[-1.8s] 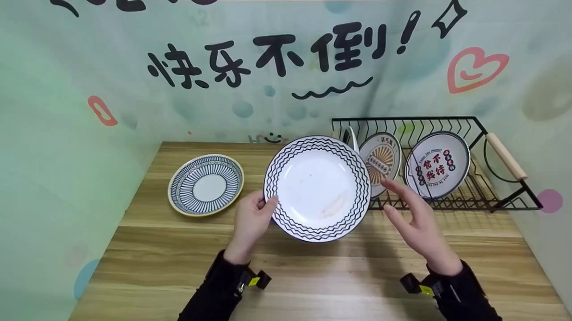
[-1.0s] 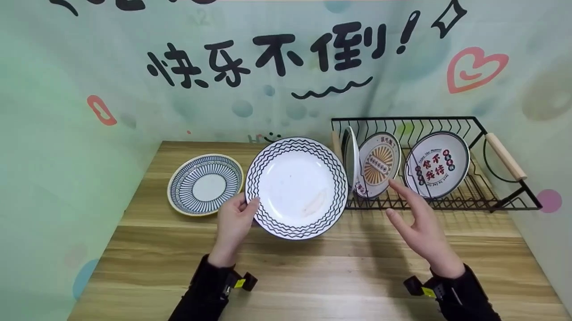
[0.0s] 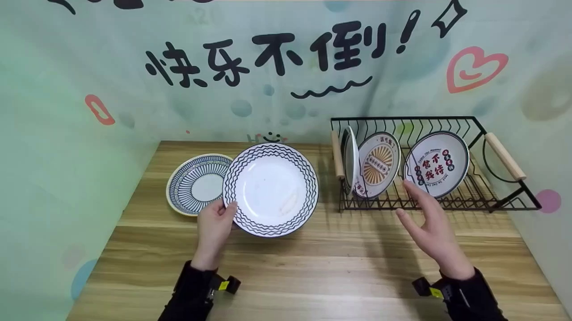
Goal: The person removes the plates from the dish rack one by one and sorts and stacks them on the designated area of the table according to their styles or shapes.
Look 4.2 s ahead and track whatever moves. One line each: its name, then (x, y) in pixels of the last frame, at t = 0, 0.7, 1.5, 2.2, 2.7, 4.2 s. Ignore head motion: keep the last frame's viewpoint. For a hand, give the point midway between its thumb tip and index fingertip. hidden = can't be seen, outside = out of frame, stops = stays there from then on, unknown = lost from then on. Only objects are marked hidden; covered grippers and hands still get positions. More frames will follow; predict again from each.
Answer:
white plate with black wavy rim: (271, 190) (249, 187) (229, 183) (212, 182) (203, 182) (200, 184)
left hand: (235, 197) (217, 197) (199, 197) (184, 196) (177, 195) (174, 196)
right hand: (399, 190) (415, 187) (427, 184) (445, 178) (452, 175) (459, 163)

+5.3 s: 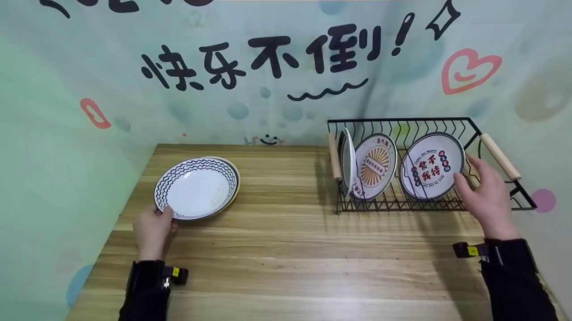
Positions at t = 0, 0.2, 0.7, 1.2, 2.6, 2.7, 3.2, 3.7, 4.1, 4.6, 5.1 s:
left hand: (168, 205) (168, 204) (164, 197) (166, 191) (186, 191) (187, 191) (191, 192) (197, 192) (204, 193) (219, 193) (236, 194)

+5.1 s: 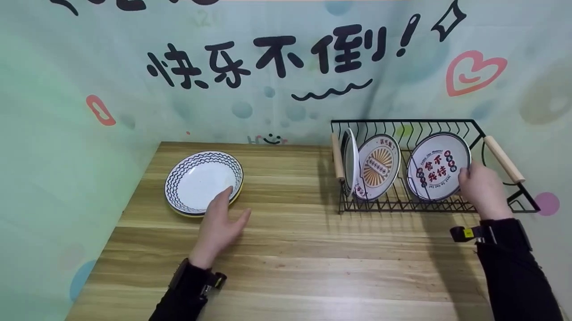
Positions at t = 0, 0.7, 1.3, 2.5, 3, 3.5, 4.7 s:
blue-rimmed plate with red Chinese characters: (439, 167) (449, 165) (456, 163) (463, 151) (457, 151) hidden (389, 168)
left hand: (239, 192) (252, 192) (266, 190) (281, 184) (286, 182) (290, 179) (299, 180)
right hand: (463, 167) (477, 163) (484, 160) (490, 161) (490, 159) unknown

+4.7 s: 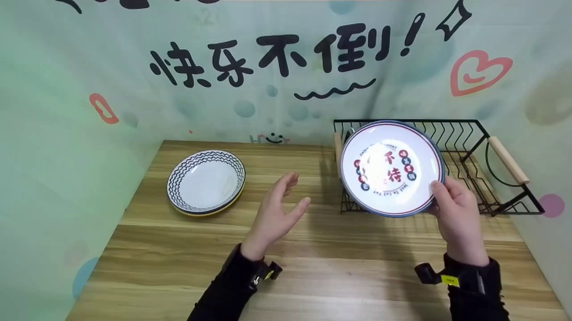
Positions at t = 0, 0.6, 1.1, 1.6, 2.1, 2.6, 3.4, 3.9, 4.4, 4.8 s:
blue-rimmed plate with red Chinese characters: (391, 169) (365, 183) (353, 190) (347, 194) (341, 194) (333, 192) (312, 187) (299, 186) (290, 187) (288, 188)
left hand: (301, 179) (305, 181) (308, 184) (307, 190) (299, 187) (291, 185) (272, 183) (262, 184) (256, 185) (256, 186)
right hand: (425, 171) (400, 180) (388, 186) (381, 191) (377, 189) (380, 188) (380, 188) (384, 187) (389, 187) (391, 188)

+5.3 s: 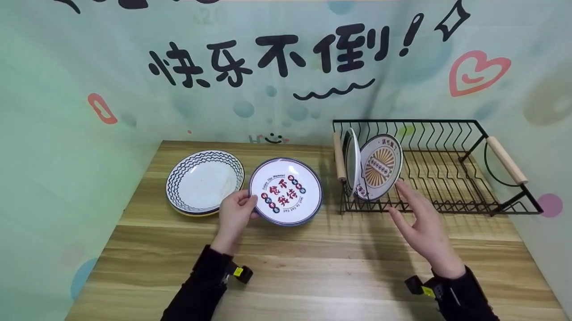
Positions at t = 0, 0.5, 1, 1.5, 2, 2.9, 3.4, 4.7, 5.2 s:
left hand: (255, 188) (256, 191) (258, 192) (259, 192) (264, 191) (267, 191) (264, 186) (274, 186) (280, 189)
right hand: (393, 189) (396, 190) (401, 188) (406, 186) (409, 179) (410, 172) (412, 168) (404, 160) (402, 160)

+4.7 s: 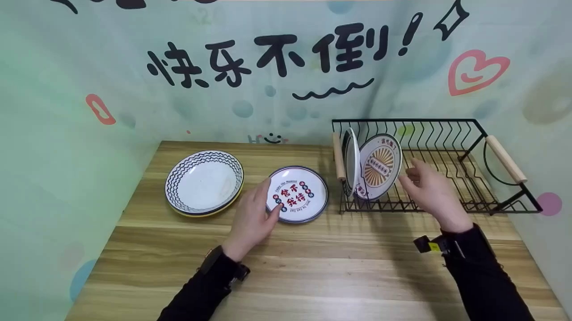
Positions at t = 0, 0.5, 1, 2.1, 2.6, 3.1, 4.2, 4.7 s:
plate with orange sunburst pattern: (379, 167) (379, 167) (379, 167) (379, 166) (379, 166) (380, 166) (392, 162) (400, 157)
left hand: (274, 186) (280, 190) (285, 191) (293, 194) (298, 196) (305, 196) (317, 190) (318, 188)
right hand: (404, 160) (402, 160) (394, 163) (388, 166) (390, 165) (394, 162) (410, 160) (425, 156)

